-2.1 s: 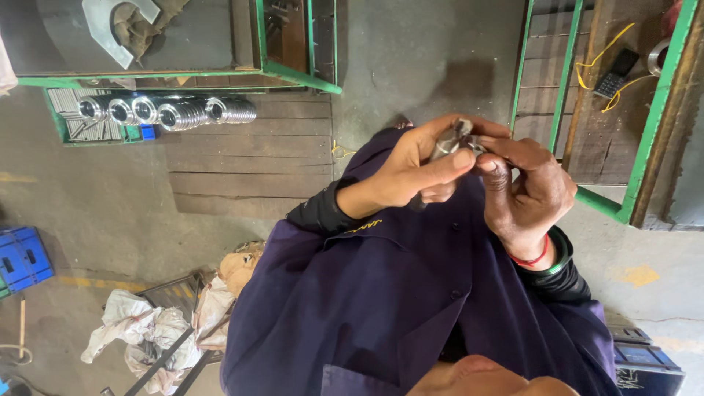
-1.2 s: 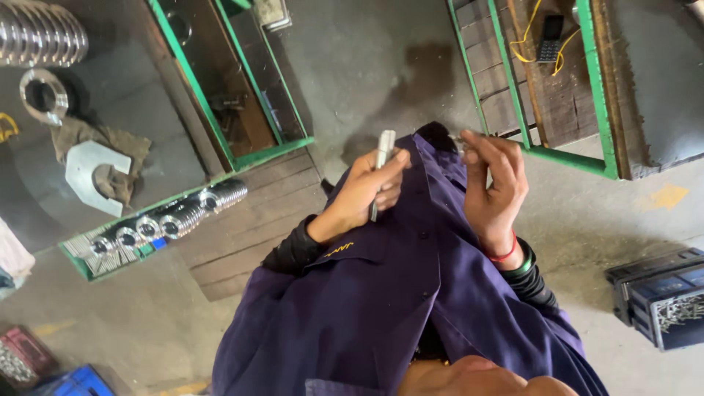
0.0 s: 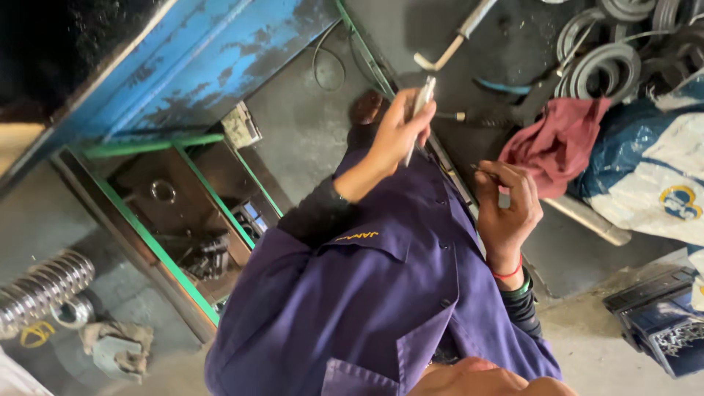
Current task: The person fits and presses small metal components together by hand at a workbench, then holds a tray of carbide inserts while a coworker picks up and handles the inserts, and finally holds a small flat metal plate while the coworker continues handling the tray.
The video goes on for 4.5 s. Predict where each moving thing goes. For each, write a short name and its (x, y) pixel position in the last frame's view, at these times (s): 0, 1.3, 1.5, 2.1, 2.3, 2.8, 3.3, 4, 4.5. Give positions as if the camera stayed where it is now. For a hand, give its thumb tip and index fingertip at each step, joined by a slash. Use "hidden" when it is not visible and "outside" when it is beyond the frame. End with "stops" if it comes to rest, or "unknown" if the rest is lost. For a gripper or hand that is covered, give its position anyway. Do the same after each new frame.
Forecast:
steel boring bar tool holder: (419, 117) outside outside outside outside outside outside hidden hidden
thin metal pin: (481, 169) outside outside outside outside outside outside outside outside
left hand: (440, 95)/(437, 85) outside outside outside outside outside outside outside outside
right hand: (483, 170)/(490, 165) outside outside outside outside outside outside outside outside

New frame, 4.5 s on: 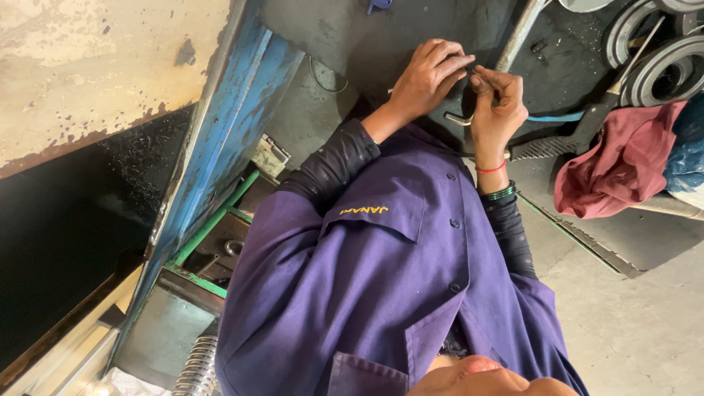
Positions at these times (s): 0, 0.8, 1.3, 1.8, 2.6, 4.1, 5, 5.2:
steel boring bar tool holder: hidden (459, 80) (454, 81) hidden hidden hidden (431, 103) (430, 103)
steel pipe with flared end: (521, 29) (521, 29) (535, 49) (518, 85) (478, 126) (487, 133) (457, 138) (466, 140)
large L-shaped hex key: (464, 121) (464, 121) (477, 156) (471, 167) (452, 169) stops
left hand: (483, 65)/(494, 40) (493, 68)/(500, 49) (489, 72)/(495, 55) (483, 84)/(489, 69) (474, 87)/(481, 72) (469, 93)/(479, 83) (463, 94)/(471, 84) (462, 95)/(470, 82)
right hand: (476, 34)/(485, 35) (493, 9)/outside (516, 10)/outside (509, 55)/(554, 21) (462, 102)/(498, 70) (460, 107)/(485, 90) (449, 113)/(474, 99) (458, 113)/(482, 98)

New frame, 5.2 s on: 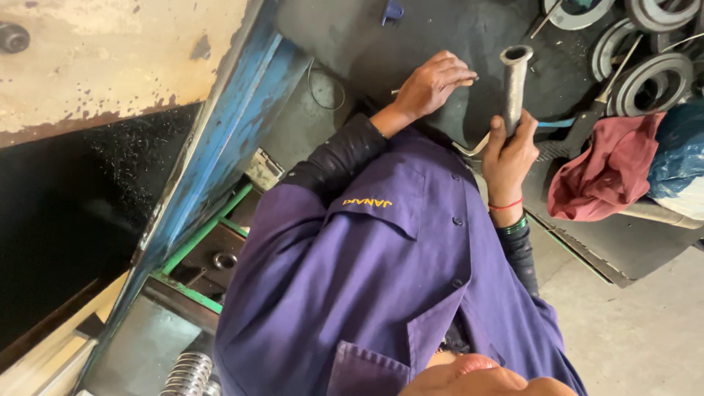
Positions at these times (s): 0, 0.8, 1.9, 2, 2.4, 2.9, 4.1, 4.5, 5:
steel pipe with flared end: (514, 95) (498, 101) (497, 100) (497, 100) (498, 99) (499, 98) (486, 122) (490, 123) (480, 123)
left hand: (489, 74)/(498, 60) (491, 70)/(501, 55) (491, 68)/(494, 58) (491, 69)/(493, 60) (489, 71)/(492, 65) (488, 78)/(493, 71) (472, 93)/(491, 89) stops
right hand: (491, 84)/(515, 70) (481, 86)/(496, 86) (481, 84)/(495, 87) (482, 85)/(495, 86) (482, 84)/(495, 85) (482, 82)/(495, 86) (468, 111)/(495, 97) (477, 112)/(500, 98) (469, 117)/(492, 103)

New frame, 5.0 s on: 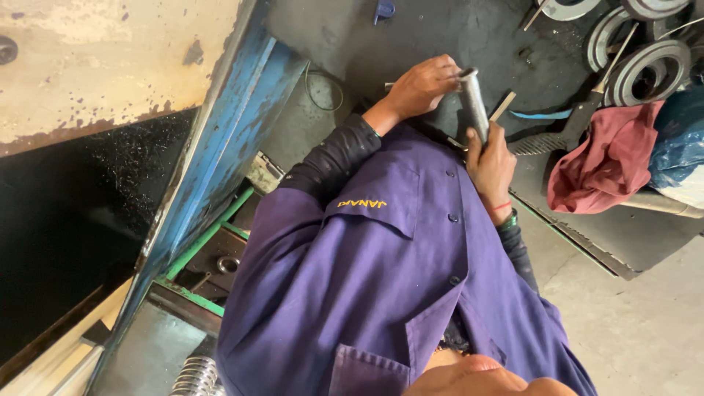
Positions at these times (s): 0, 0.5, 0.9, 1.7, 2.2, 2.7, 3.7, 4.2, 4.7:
steel boring bar tool holder: hidden hidden hidden hidden hidden hidden (450, 105) (441, 124) (433, 141)
steel pipe with flared end: (477, 111) (486, 112) (489, 109) (470, 104) (475, 106) (471, 108) (510, 77) (506, 97) (506, 97)
left hand: (471, 83)/(488, 76) (474, 85)/(486, 78) (468, 87)/(484, 80) (464, 88)/(484, 80) (464, 90)/(483, 84) (457, 91)/(477, 84) (486, 95)/(486, 87) (472, 125)/(484, 114) (456, 142)/(473, 121)
right hand: (465, 106)/(488, 91) (469, 108)/(488, 96) (474, 108)/(492, 101) (461, 103)/(479, 96) (463, 104)/(482, 101) (456, 108)/(476, 108) (490, 74)/(523, 47) (458, 115)/(468, 108) (482, 154)/(495, 147)

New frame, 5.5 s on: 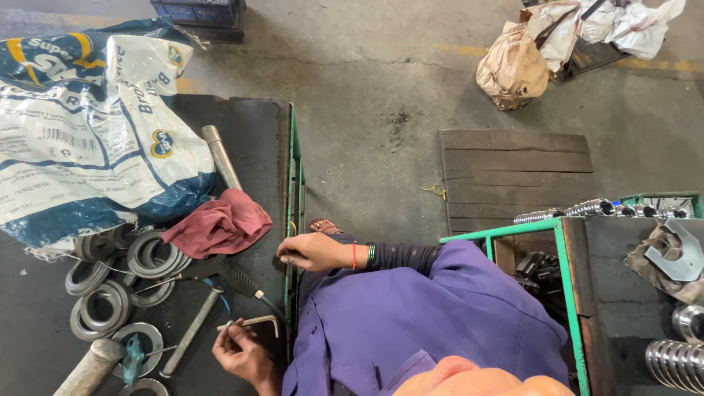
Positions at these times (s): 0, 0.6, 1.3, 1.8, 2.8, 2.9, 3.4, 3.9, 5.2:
steel boring bar tool holder: (231, 333) (257, 381) outside outside outside outside outside outside outside
thin metal pin: hidden (262, 296) (241, 347) outside (245, 376) (244, 375) (233, 361) (232, 375) outside
left hand: (225, 315)/(218, 316) (217, 374)/(208, 374) outside outside outside outside outside outside outside
right hand: (275, 263)/(270, 255) (260, 296)/(251, 290) (212, 354)/(211, 346) (225, 383)/outside (248, 371)/(251, 363) (248, 372)/(253, 364) (240, 359)/(236, 351) (238, 372)/(226, 369) (238, 393)/outside

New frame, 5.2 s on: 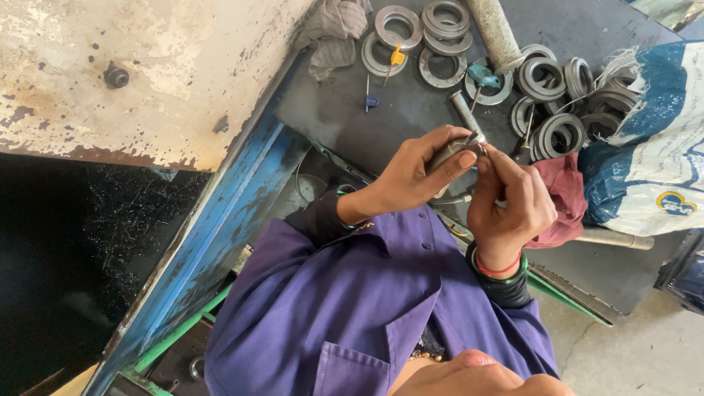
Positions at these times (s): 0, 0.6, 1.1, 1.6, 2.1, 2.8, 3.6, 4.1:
steel boring bar tool holder: (452, 151) (457, 145) (467, 133) (455, 142) (454, 138) (453, 115) (465, 110) (468, 107)
thin metal pin: (482, 148) hidden hidden hidden hidden (494, 138) (492, 114) (493, 111)
left hand: (469, 160)/(474, 143) (481, 167)/(484, 132) (486, 173)/(488, 100) (484, 173)/(483, 125) (483, 151)/(471, 152) (479, 123)/(481, 125) (482, 117)/(493, 111) (483, 116)/(491, 111)
right hand: (488, 156)/(494, 148) (480, 147)/(488, 140) (478, 142)/(485, 140) (475, 146)/(485, 142) (485, 150)/(483, 131) (479, 127)/(492, 118) (502, 121)/(510, 121) (506, 115)/(511, 117)

